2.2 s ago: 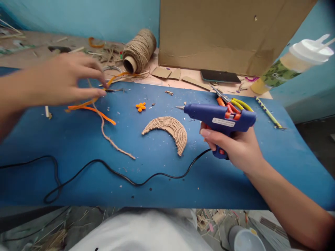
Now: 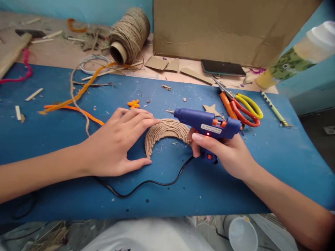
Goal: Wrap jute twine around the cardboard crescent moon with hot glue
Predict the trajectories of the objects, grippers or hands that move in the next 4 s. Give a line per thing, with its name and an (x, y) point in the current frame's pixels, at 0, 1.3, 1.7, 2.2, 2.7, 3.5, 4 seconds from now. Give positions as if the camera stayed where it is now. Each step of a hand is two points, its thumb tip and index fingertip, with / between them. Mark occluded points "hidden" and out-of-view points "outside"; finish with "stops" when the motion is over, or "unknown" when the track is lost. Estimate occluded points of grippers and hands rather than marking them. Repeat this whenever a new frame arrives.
blue hot glue gun: (208, 126) (209, 147) stops
left hand: (153, 156)/(162, 126) (136, 144)/(153, 144) (138, 145)/(153, 145) (139, 143)/(153, 145) stops
right hand: (187, 133)/(195, 146) (198, 156)/(206, 160) stops

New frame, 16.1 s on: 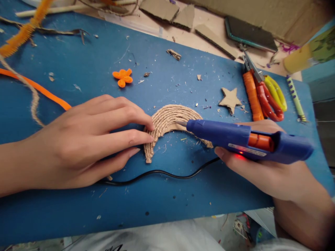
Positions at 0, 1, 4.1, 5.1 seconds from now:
blue hot glue gun: (245, 140) (244, 141) (254, 140) (257, 141)
right hand: (218, 152)/(233, 163) (218, 152)/(232, 164) (221, 153)/(242, 163) (221, 154)/(236, 165)

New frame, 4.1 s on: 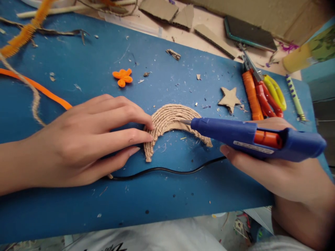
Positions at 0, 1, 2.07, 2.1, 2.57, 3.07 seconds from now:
right hand: (220, 152)/(241, 162) (220, 153)/(235, 164) stops

